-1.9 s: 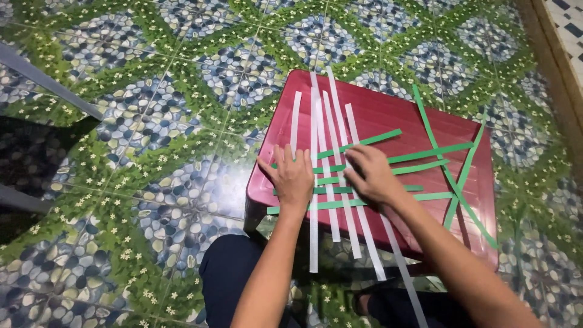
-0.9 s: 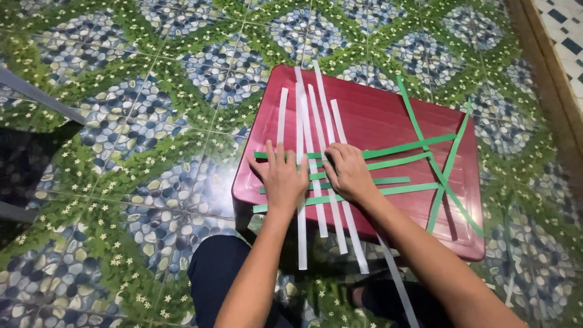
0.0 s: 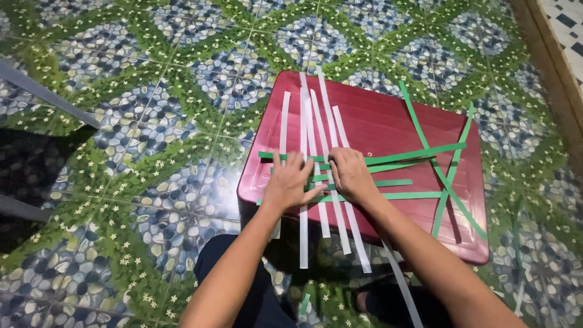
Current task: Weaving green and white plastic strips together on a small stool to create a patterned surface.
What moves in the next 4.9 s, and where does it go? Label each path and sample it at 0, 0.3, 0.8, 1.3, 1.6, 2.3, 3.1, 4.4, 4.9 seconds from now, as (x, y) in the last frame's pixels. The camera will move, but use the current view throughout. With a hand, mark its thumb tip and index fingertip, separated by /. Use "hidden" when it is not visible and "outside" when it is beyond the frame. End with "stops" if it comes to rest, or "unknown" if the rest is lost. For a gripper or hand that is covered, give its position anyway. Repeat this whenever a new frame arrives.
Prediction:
left hand: (325, 186)/(312, 160) (316, 175)/(305, 165) (312, 172)/(298, 156) (305, 168)/(300, 173) (306, 168)/(299, 173) (303, 170)/(298, 175) (302, 172)/(298, 174) stops
right hand: (330, 163)/(329, 160) (330, 163)/(329, 159) (335, 164)/(330, 160) (335, 166)/(330, 164) (335, 165)/(332, 166) (333, 164)/(333, 166) (333, 163)/(334, 166) (320, 186)/(363, 174) (324, 188)/(362, 179)

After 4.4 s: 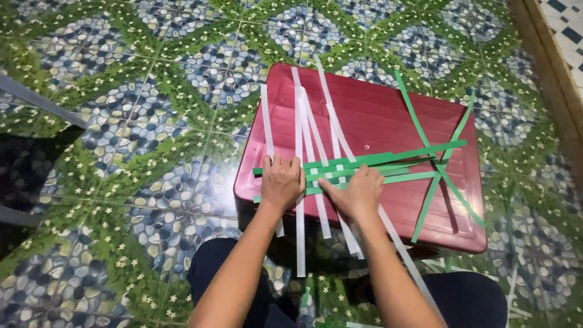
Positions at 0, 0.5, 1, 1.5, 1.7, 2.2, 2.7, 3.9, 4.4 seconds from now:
long white plastic strip: (379, 210) (365, 208) (357, 207) (354, 208) (352, 209) (354, 210) (354, 211) (358, 211) (361, 193)
left hand: (298, 168)/(294, 170) (296, 168)/(294, 170) (297, 169)/(294, 170) (295, 166)/(292, 167) (300, 167)/(297, 164) (302, 168)/(303, 158) (312, 171)/(321, 158) (336, 174)/(338, 154) (335, 174)/(340, 154)
right hand: (318, 183)/(362, 169) (322, 184)/(361, 174) (322, 184)/(354, 172) (323, 183)/(354, 172) (321, 183)/(351, 172) (324, 185)/(356, 170) (325, 188)/(353, 170) (373, 271)/(372, 267) (381, 237)/(376, 227)

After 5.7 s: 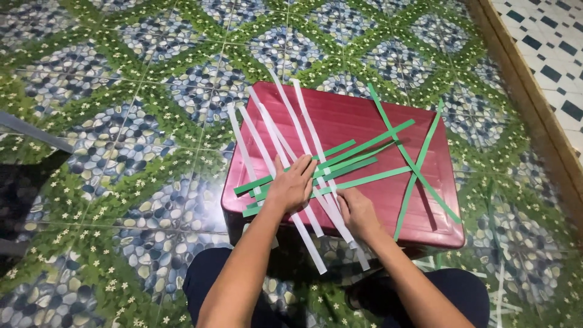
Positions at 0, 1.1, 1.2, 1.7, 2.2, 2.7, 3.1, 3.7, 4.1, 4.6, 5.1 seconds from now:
left hand: (311, 181)/(316, 162) (305, 176)/(312, 165) (307, 176)/(314, 165) (305, 174)/(308, 159) (304, 175)/(304, 172) stops
right hand: (337, 198)/(335, 192) (324, 165)/(315, 158) (325, 165)/(314, 157) (319, 199)/(320, 188) (319, 217)/(323, 203) (323, 222)/(318, 211) (326, 208)/(334, 202) (340, 205)/(342, 193) (335, 209)/(323, 200) (338, 201)/(342, 190) (338, 203)/(339, 191)

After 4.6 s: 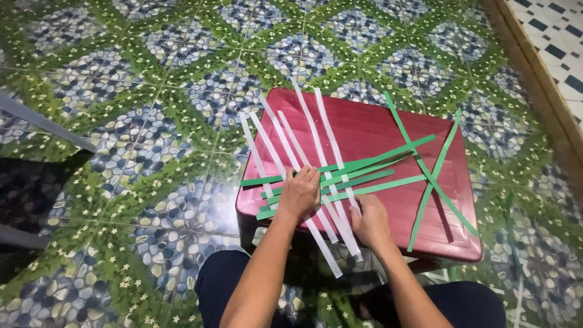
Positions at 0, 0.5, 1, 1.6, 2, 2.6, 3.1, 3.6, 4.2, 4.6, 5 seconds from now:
green plastic strip: (424, 168) (424, 168) (424, 168) (424, 168) (424, 168) (424, 168) (426, 179) (450, 178) (417, 172) (414, 170) (402, 157)
right hand: (351, 208)/(355, 198) (351, 211)/(352, 199) (351, 215)/(350, 201) (344, 208)/(350, 197) (342, 198)/(351, 181) (413, 169)/(428, 155) (419, 179)/(428, 171) (452, 183)/(449, 174) (414, 174)/(412, 163) (416, 169)/(406, 165) (402, 157)/(392, 151)

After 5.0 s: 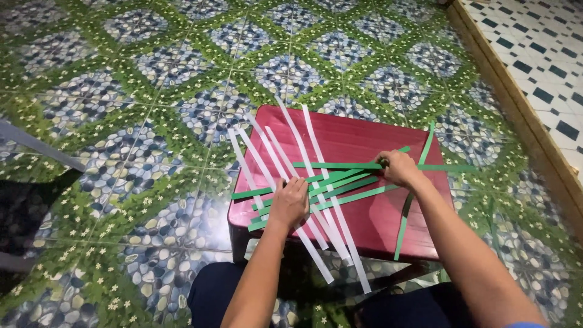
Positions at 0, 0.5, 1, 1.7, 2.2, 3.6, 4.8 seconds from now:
green plastic strip: (385, 167) (384, 162) (383, 166) (375, 168) (369, 160) (353, 150) (352, 151)
left hand: (306, 194)/(307, 187) (308, 195)/(308, 187) (307, 195)/(307, 184) (307, 195)/(308, 187) (306, 194)/(307, 186) (307, 196)/(305, 194) (298, 192)/(295, 188)
right hand: (385, 168)/(376, 162) (365, 159)/(364, 149) (300, 161)/(298, 153) (297, 164)/(301, 157) (295, 164)/(301, 159) (285, 171)/(282, 157) (278, 175)/(279, 168)

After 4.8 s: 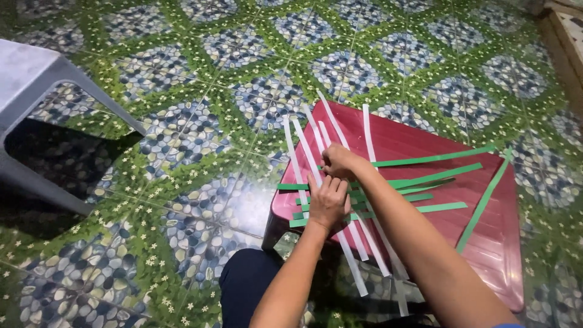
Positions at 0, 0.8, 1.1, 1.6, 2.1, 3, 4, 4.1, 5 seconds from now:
green plastic strip: (410, 161) (415, 160) (416, 158) (411, 157) (392, 149) (398, 162) stops
left hand: (345, 193)/(343, 188) (333, 190)/(314, 171) (335, 190)/(315, 171) (335, 190)/(317, 170) (327, 191)/(296, 169) (320, 195)/(299, 177) stops
right hand: (324, 172)/(326, 165) (324, 171)/(328, 161) (327, 168)/(330, 163) (323, 170)/(327, 164) (317, 169)/(318, 161) (313, 166)/(315, 161) (308, 176)/(313, 167) (308, 177)/(307, 159) (302, 172)/(293, 161)

